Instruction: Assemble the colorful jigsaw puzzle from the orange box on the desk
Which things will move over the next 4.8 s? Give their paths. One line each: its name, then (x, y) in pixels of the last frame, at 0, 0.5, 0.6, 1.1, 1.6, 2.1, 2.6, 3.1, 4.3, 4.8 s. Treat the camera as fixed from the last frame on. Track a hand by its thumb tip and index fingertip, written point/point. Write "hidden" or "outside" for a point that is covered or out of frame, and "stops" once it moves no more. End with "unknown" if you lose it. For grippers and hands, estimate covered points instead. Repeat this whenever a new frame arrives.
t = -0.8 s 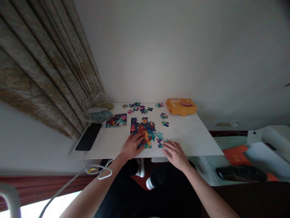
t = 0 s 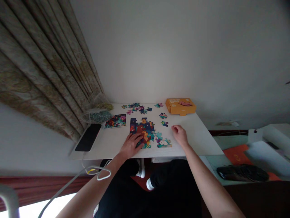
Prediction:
green, purple and navy puzzle piece: (164, 124) (164, 124) (164, 124) (164, 124) (168, 125) (168, 126) (170, 127) (170, 126) (173, 129) (172, 129)
teal and pink puzzle piece: (163, 116) (163, 116) (163, 116) (163, 116) (163, 116) (163, 116) (163, 116) (163, 116) (162, 116) (156, 118)
left hand: (142, 143)/(144, 137) (132, 115)/(131, 110) (131, 113)/(130, 109) (131, 112)/(129, 109) (135, 115)/(138, 113) (157, 148)/(160, 142) (158, 147)/(160, 141) (158, 147)/(160, 141) (162, 118)/(162, 115) (153, 123)/(152, 119)

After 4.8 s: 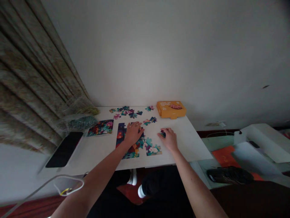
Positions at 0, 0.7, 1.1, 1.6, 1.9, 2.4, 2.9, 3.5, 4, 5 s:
dark blue edge puzzle piece: (133, 115) (133, 115) (133, 115) (133, 115) (133, 115) (133, 115) (132, 115) (130, 117) (128, 123) (127, 125)
left hand: (142, 129)/(142, 124) (128, 145)/(129, 137) (127, 145)/(129, 137) (127, 145)/(129, 137) (127, 145)/(129, 138) (127, 145)/(129, 138) (127, 145)/(129, 138) (126, 141)/(127, 134) (126, 141)/(128, 135) (132, 131)/(131, 125)
right hand: (159, 133)/(161, 130) (155, 126)/(155, 124) (148, 111)/(149, 108) (138, 115)/(139, 112) unknown

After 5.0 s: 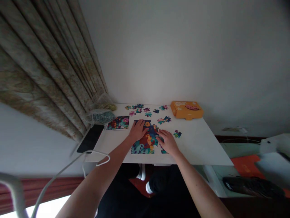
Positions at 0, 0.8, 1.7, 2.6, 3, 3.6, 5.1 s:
teal and purple edge puzzle piece: (138, 111) (138, 111) (139, 110) (153, 130) (155, 142) (155, 149) (155, 150)
left hand: (147, 128)/(145, 122) (145, 125)/(145, 121) (140, 111)/(139, 106) (153, 131)/(147, 128) (154, 138)/(149, 137) (150, 149)/(152, 146) (150, 151)/(151, 141)
right hand: (157, 137)/(155, 133) (155, 139)/(154, 133) (155, 139)/(155, 134) (165, 128)/(162, 128) (160, 146)/(156, 139) (159, 153)/(157, 151) (160, 155)/(154, 150)

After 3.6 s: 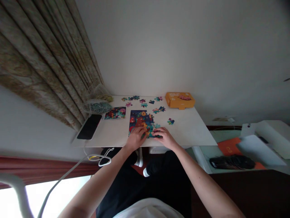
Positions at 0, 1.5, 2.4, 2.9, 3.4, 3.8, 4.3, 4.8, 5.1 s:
teal and purple edge puzzle piece: (150, 134) (150, 136) (148, 140) stops
green and yellow corner puzzle piece: (125, 99) (125, 99) (125, 99) (125, 99) (125, 99) (124, 100) (131, 102) (134, 99) (151, 108)
left hand: (145, 134)/(147, 132) (146, 137)/(147, 128) (144, 126)/(144, 119) (143, 126)/(143, 120) (143, 126)/(142, 122) (142, 127)/(142, 124) (142, 127)/(142, 122) stops
right hand: (153, 138)/(152, 136) (155, 139)/(149, 136) (152, 143)/(146, 141) (153, 120)/(151, 121) (130, 104)/(129, 103) (123, 101)/(123, 98) (131, 106)/(132, 103) (133, 102)/(133, 98) (147, 109)/(151, 106)

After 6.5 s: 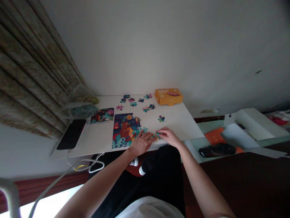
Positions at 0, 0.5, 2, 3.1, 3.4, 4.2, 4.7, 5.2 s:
green, purple and navy puzzle piece: (161, 119) (161, 119) (162, 118) hidden hidden (161, 126) (158, 127) (157, 129)
left hand: (151, 143)/(156, 139) (151, 143)/(158, 138) (157, 139)/(156, 138) (194, 141)/(183, 138) (255, 206)/(225, 192) (154, 139)/(156, 136) (156, 140)/(157, 136) (159, 141)/(162, 135)
right hand: (158, 134)/(156, 133) (159, 136)/(157, 133) (159, 121)/(162, 117) (155, 121)/(155, 118) (151, 117)/(150, 116) (159, 129)/(158, 126) (157, 129)/(155, 127) (164, 123)/(162, 124)

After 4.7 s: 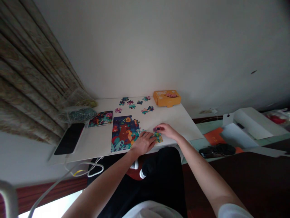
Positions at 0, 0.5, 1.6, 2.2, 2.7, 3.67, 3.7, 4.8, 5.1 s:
navy and teal puzzle piece: (122, 103) (122, 103) (122, 103) (122, 103) (130, 107) (152, 118) (153, 119) (152, 130) (157, 128)
left hand: (155, 143)/(156, 138) (159, 143)/(161, 137) (159, 142)/(160, 138) (133, 112)/(135, 108) (127, 100)/(123, 98) (150, 124)/(151, 115) (150, 125)/(151, 116) (150, 137)/(149, 127) (143, 138)/(142, 132)
right hand: (157, 131)/(154, 129) (163, 125)/(161, 125) (161, 129)/(159, 127) (157, 123)/(157, 121) (157, 122)/(157, 121) (159, 121)/(158, 119) (159, 121)/(159, 119) (152, 131)/(154, 130) (158, 128)/(160, 127)

